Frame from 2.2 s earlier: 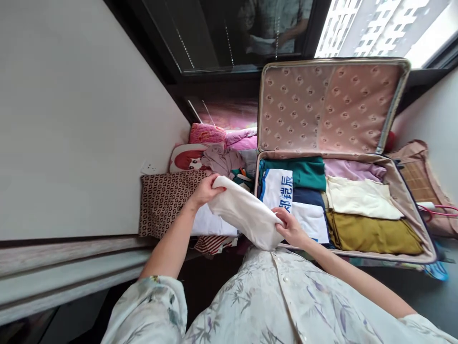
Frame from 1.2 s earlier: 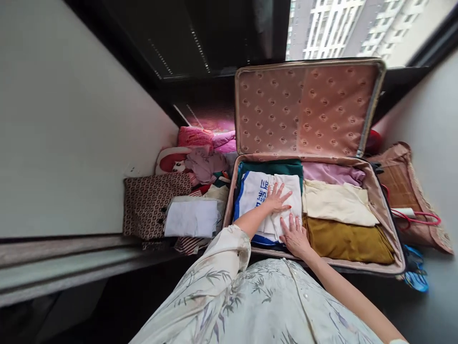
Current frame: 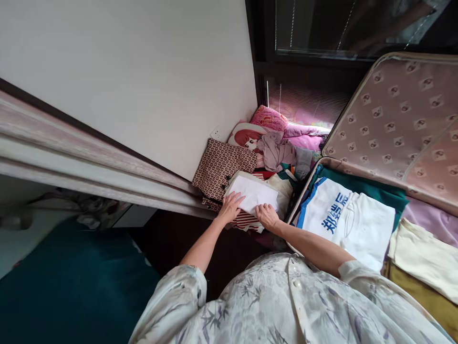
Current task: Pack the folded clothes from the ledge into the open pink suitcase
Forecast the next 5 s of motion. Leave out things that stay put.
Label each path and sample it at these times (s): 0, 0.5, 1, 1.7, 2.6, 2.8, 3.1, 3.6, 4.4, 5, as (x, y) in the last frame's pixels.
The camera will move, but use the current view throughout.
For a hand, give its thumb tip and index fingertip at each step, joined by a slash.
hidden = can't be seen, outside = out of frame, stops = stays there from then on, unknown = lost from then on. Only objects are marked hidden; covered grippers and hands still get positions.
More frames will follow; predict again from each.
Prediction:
white shirt with red lettering: (253, 194) (265, 205) (347, 238) outside stops
small white folded garment: hidden hidden hidden hidden (253, 197) (251, 197) (248, 197) (240, 217) (387, 255) (414, 277)
left hand: (238, 210)/(245, 197) (252, 181)/(250, 179) (365, 207)/(354, 204) outside (249, 209)/(247, 207) (248, 210)/(245, 209) (245, 213)/(245, 212) (225, 207)/(241, 211) (362, 224)/(366, 220) (375, 240)/(377, 231)
right hand: (260, 212)/(257, 209) (294, 194)/(288, 191) (395, 280)/(378, 262) outside (374, 252)/(373, 234) (307, 224)/(301, 211) (264, 202)/(268, 195) (247, 215)/(247, 207) (432, 308)/(427, 295) outside

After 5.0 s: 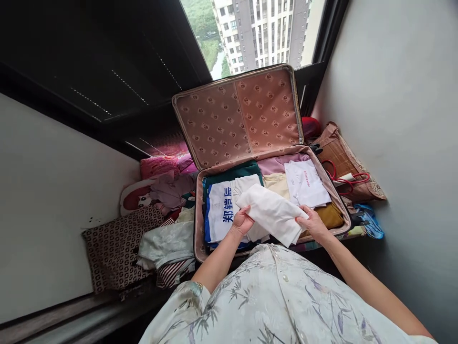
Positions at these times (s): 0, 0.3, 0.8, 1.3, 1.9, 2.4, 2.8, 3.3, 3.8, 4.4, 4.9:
small white folded garment: (272, 213) (266, 206) (224, 179) (255, 195) (276, 192) (270, 193) stops
grayish off-white garment: (167, 245) (167, 245) (167, 245) (167, 245) (167, 245) (167, 245) (169, 245) (178, 241) (167, 247) (144, 238) (229, 182)
left hand: (251, 207)/(253, 198) (241, 206)/(241, 198) (207, 192)/(200, 184) (232, 183)/(230, 174) (283, 206)/(283, 191) (200, 237)/(205, 232) (151, 260)/(153, 252) (159, 234)/(165, 223) (144, 249)/(144, 248) (113, 247)/(116, 248) unknown
right hand: (296, 219)/(295, 213) (287, 205)/(287, 198) (242, 167)/(242, 161) (277, 202)/(278, 194) (283, 217)/(281, 203) (265, 217)/(263, 210) (192, 230)/(192, 228) (196, 234)/(197, 227) (190, 233)/(191, 230) (181, 215)/(183, 213) (247, 170)/(249, 170)

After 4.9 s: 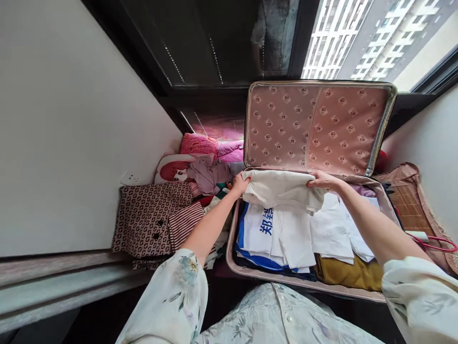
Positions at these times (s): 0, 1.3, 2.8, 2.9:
red and white striped garment: (186, 225) (189, 239) (175, 242) (179, 241)
right hand: (307, 185)/(307, 184) (210, 239)/(207, 234) (184, 242)/(189, 251) (186, 249)/(193, 255)

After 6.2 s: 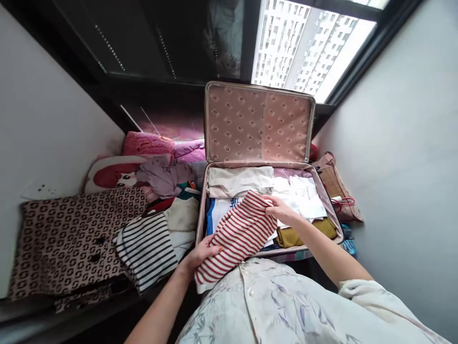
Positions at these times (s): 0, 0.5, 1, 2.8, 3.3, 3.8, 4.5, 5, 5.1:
red and white striped garment: (236, 237) (315, 211) (300, 180) (295, 184) stops
black and white striped garment: (147, 249) (147, 249) (147, 249) hidden (145, 251) (159, 242) (188, 217) (248, 216) (249, 218)
left hand: (223, 249)/(228, 239) (306, 222)/(301, 211) (281, 167)/(276, 161) unknown
right hand: (269, 215)/(255, 203) (335, 187)/(326, 183) (323, 180)/(321, 171) (246, 220)/(245, 206) (157, 238)/(166, 226) (176, 234)/(172, 229) (239, 203)/(241, 195) (274, 216)/(275, 204) (274, 217)/(276, 204)

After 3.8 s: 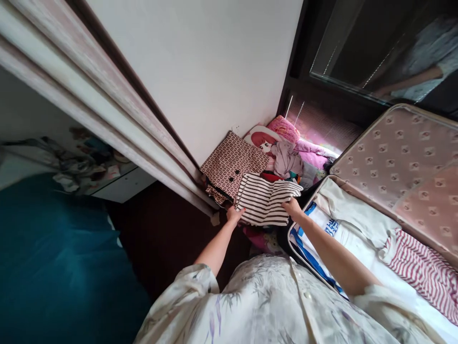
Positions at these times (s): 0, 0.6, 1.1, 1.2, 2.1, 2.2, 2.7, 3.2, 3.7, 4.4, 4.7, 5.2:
black and white striped garment: (266, 200) (343, 212) (343, 245) (342, 246) (340, 247) (338, 249) (349, 247) stops
ivory folded garment: hidden (256, 201) (256, 201) (256, 201) (256, 201) (256, 201) (262, 201) (261, 204) (260, 203) (288, 199) (346, 200) (421, 271)
left hand: (244, 210)/(240, 208) (298, 205)/(298, 198) (307, 232)/(308, 214) (305, 232)/(312, 214) (316, 256)/(322, 234) (294, 225)/(297, 219) (263, 211)/(265, 204) (267, 195)/(270, 197) (268, 191)/(271, 193) (285, 184)/(277, 180) (343, 174)/(326, 164) (441, 238)/outside
right hand: (281, 204)/(278, 199) (379, 235)/(374, 228) (373, 275)/(379, 265) (371, 276)/(378, 266) (341, 262)/(353, 250) (343, 261)/(353, 251) (329, 243)/(330, 232) (298, 228)/(291, 220) (270, 210)/(275, 196) (303, 185)/(298, 188) (386, 198)/(372, 198) outside

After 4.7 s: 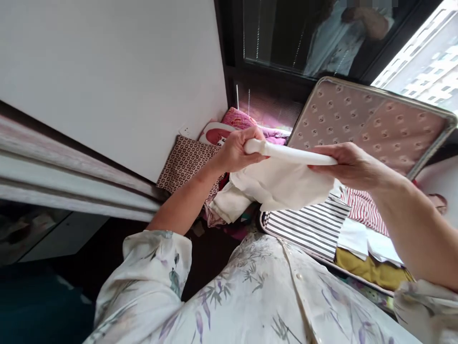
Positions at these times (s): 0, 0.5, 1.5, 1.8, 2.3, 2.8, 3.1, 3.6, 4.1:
ivory folded garment: (288, 177) (372, 215) (355, 226) (336, 223) (391, 240) (388, 251) (393, 256) (377, 249) (374, 250)
left hand: (272, 156)/(259, 149) (365, 183)/(373, 168) (315, 220)/(311, 224) (321, 234)/(309, 224) (342, 226)/(342, 219) (354, 253)/(366, 242) (350, 257)/(367, 245) (354, 264)/(366, 242) (332, 228)/(333, 222)
right hand: (305, 168)/(302, 170) (416, 229)/(413, 224) (353, 235)/(348, 213) (344, 218)/(349, 215) (405, 248)/(400, 239) (396, 261)/(396, 262) (412, 282)/(408, 278) (364, 259)/(371, 245) (369, 261)/(378, 245)

